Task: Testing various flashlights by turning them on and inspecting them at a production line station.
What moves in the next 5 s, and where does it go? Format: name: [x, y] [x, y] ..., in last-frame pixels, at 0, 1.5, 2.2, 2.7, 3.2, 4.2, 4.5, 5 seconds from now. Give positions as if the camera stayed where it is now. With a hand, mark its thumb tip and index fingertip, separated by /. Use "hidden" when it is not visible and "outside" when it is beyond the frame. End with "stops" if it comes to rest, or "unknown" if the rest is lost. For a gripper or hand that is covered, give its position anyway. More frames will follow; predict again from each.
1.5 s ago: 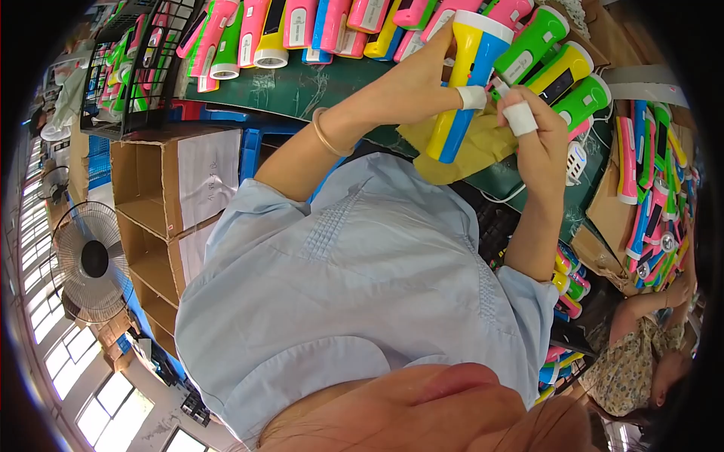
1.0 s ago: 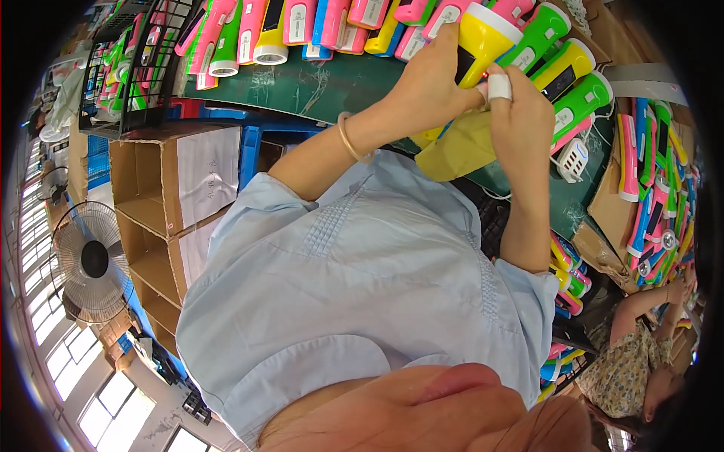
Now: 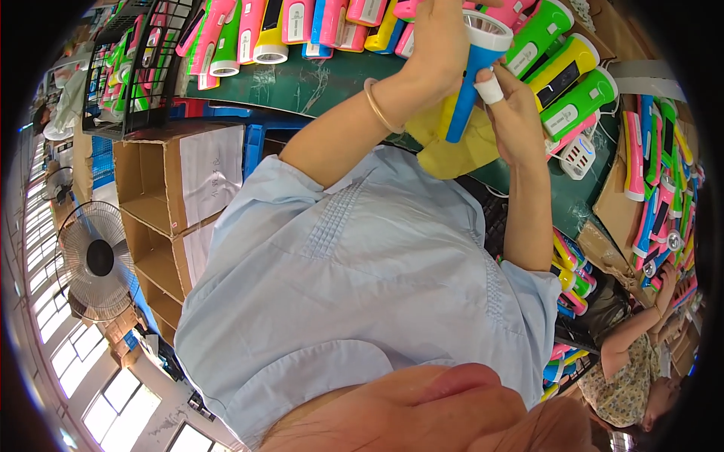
pink and green flashlight: hidden [215, 17] outside outside stops
pink and yellow flashlight: hidden hidden hidden hidden outside [469, 62] [468, 28] [473, 52]
white charging cable: [497, 194] [513, 193] [510, 194] [509, 191] [488, 190] [503, 200] [508, 196] [501, 197]
left hand: outside [212, 33]/[187, 17] [250, 10]/[227, 7] outside [405, 46]/[405, 10] [493, 25]/[502, 37] [510, 3]/outside outside/[505, 10]
right hand: [480, 67]/[462, 66] [541, 109]/[530, 96] [535, 111]/[525, 100] [538, 115]/[527, 109] [503, 83]/[496, 68] [532, 110]/[520, 90] [551, 101]/[539, 84] [500, 75]/[502, 63]

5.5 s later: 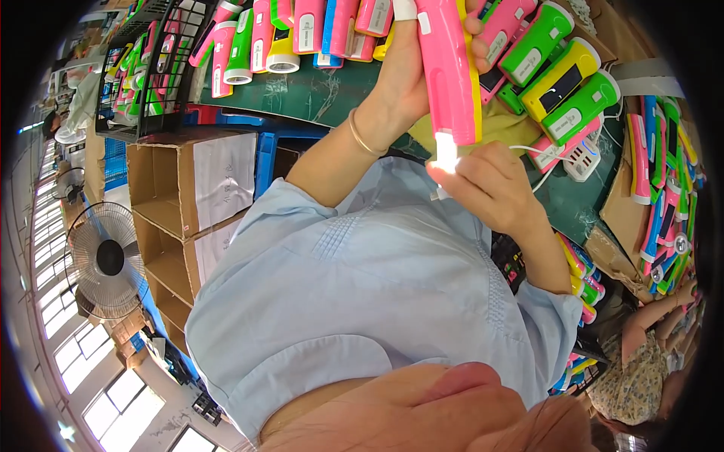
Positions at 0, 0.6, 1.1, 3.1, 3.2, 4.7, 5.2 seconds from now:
pink and yellow flashlight: [449, 66] [453, 69] [474, 71] [685, 188] [684, 179] [683, 170] [683, 170]
pink and green flashlight: hidden hidden hidden hidden hidden [478, 75] [461, 28]
white charging cable: [536, 184] [512, 200] [512, 200] [634, 199] [633, 196] [511, 201] [510, 202]
left hand: outside/[473, 5] [479, 56]/[476, 39] [499, 103]/[478, 42] outside outside [501, 44]/[507, 53] outside
right hand: [449, 177]/[440, 158] [519, 108]/[501, 108] [518, 86]/[508, 90] [679, 182]/[678, 179] [679, 182]/[678, 182] [556, 109]/[540, 98] [540, 86]/[534, 72]

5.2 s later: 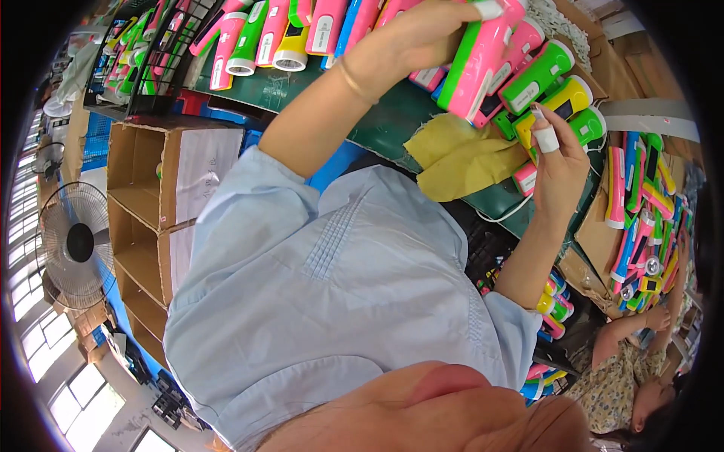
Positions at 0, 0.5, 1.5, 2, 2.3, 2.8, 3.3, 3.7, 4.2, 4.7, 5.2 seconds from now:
pink and green flashlight: [480, 56] [493, 88] [460, 91] [475, 100] [477, 100] outside [263, 9] [141, 209] [162, 53] hidden hidden
green and yellow flashlight: hidden hidden hidden hidden hidden hidden hidden outside outside outside [521, 134]
white charging cable: [498, 219] [503, 214] [497, 218] [501, 215] [498, 215] [501, 220] [496, 217] [493, 217] [489, 217] stops
left hand: [499, 12]/[510, 21] [520, 49]/[519, 52] [487, 88]/[488, 75] [498, 129]/[487, 73] [498, 130]/[477, 68] unknown
right hand: [540, 120]/[536, 106] [503, 145]/[501, 134] [518, 138]/[503, 141] [510, 109]/[503, 117] [502, 113]/[506, 125] [579, 136]/[591, 102] [474, 165]/[452, 158] [470, 155]/[451, 148] [466, 158]/[454, 154] [461, 162]/[447, 158] [508, 121]/[500, 107]

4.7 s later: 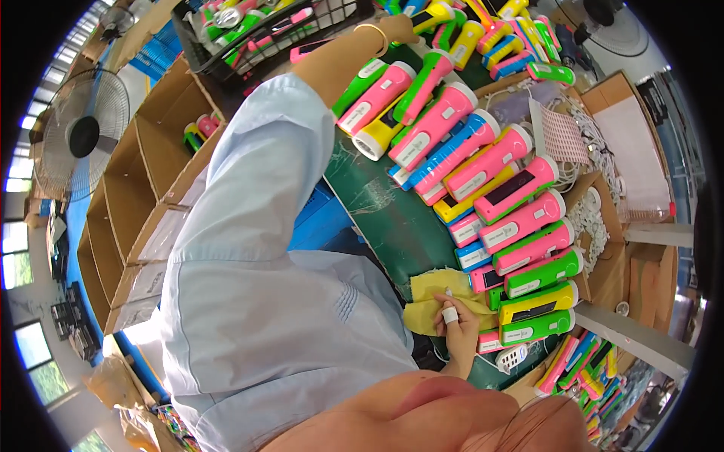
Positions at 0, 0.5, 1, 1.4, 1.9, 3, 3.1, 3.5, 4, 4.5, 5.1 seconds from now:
green and yellow flashlight: [429, 17] [505, 318] [474, 281] [509, 283] [515, 242] [498, 286] [511, 287] [499, 281] [498, 288] [503, 280] [501, 288]
white charging cable: [438, 356] [441, 359] [445, 363] [448, 367] [450, 363] [481, 375] [476, 373] [450, 365] [459, 373] [454, 370] [450, 366]
left hand: [417, 41]/[403, 29] [459, 319]/[436, 335] [509, 268]/[506, 272] [545, 272]/[542, 284] [560, 230]/[567, 175] [518, 210]/[542, 257] [522, 261]/[543, 285] [516, 297]/[529, 269] [500, 312]/[530, 263] [502, 305]/[512, 258] [551, 247]/[550, 253]
right hand: [446, 306]/[437, 297] [502, 313]/[503, 291] [454, 330]/[451, 319] [489, 326]/[484, 311] [535, 327]/[537, 313] [444, 309]/[486, 309] [465, 292]/[498, 301] [503, 313]/[495, 303] [523, 320]/[510, 311] [518, 297]/[513, 305] [490, 295]/[490, 273]

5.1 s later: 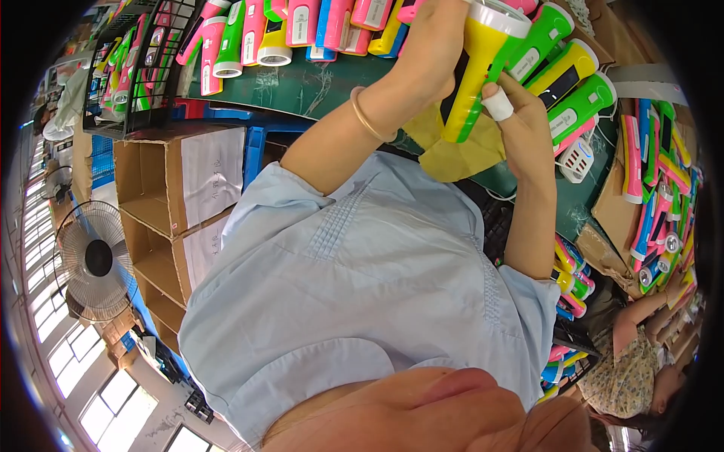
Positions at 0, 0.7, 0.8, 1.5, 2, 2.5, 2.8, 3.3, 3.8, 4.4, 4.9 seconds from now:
green and yellow flashlight: [480, 70] [490, 45] [488, 50] [688, 212] [675, 193] stops
pink and green flashlight: hidden hidden hidden hidden outside [473, 93] [478, 62] [496, 31] [486, 44] [470, 51] [505, 57]
white charging cable: [502, 199] [561, 155] [562, 155] [629, 207] [514, 192] [492, 199] [508, 200] [512, 199] [504, 198] [532, 138] [567, 182]
left hand: outside/[498, 2] [492, 39]/outside [472, 30]/[483, 0] outside outside [496, 94]/[492, 73] [500, 29]/[508, 43] [515, 20]/[518, 24] outside/[514, 1] outside/[488, 2] [533, 43]/[543, 33]
right hand: [478, 86]/[468, 71] [478, 80]/[520, 65] [472, 86]/[512, 69] [675, 203]/[673, 215] [583, 109]/[577, 82] [457, 130]/[472, 94] [564, 114]/[556, 100] [573, 112]/[565, 92] [521, 75]/[523, 65] [464, 169]/[465, 156] [484, 95]/[500, 93]

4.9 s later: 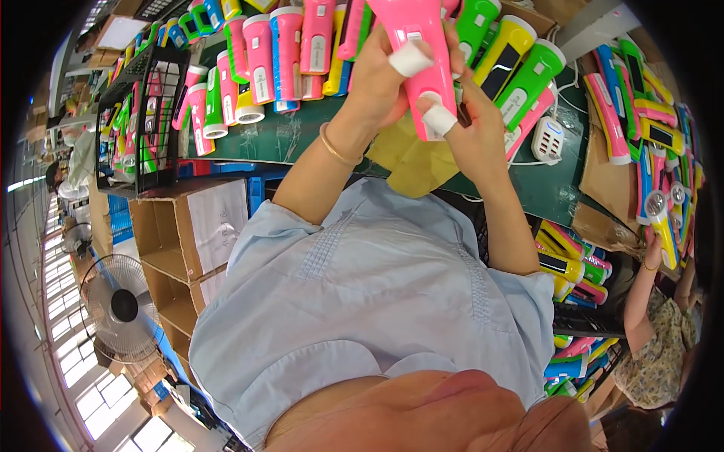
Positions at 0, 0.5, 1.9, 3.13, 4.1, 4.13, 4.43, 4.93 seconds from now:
pink and green flashlight: [421, 62] [515, 17] [454, 44] [415, 42] [407, 50] [408, 48] [412, 51] [419, 49]
yellow and blue flashlight: hidden hidden [245, 93] [577, 133] [475, 180] [468, 184] [465, 178] [587, 174]
white charging cable: [527, 163] [489, 208] [464, 199] hidden [486, 161] [489, 164] [492, 167] [493, 183]
left hand: [428, 39]/[444, 24] [622, 122]/[604, 94] [161, 31]/[234, 2] [606, 129]/[609, 115] [494, 167]/[504, 162] [485, 171]/[497, 167] [484, 160]/[495, 161] [609, 156]/[612, 166]
right hand: [417, 105]/[439, 97] [500, 67]/[498, 64] [456, 69]/[455, 77] [422, 86]/[436, 78] [402, 90]/[430, 83] [399, 86]/[427, 78] [408, 90]/[426, 78] [407, 89]/[423, 84]

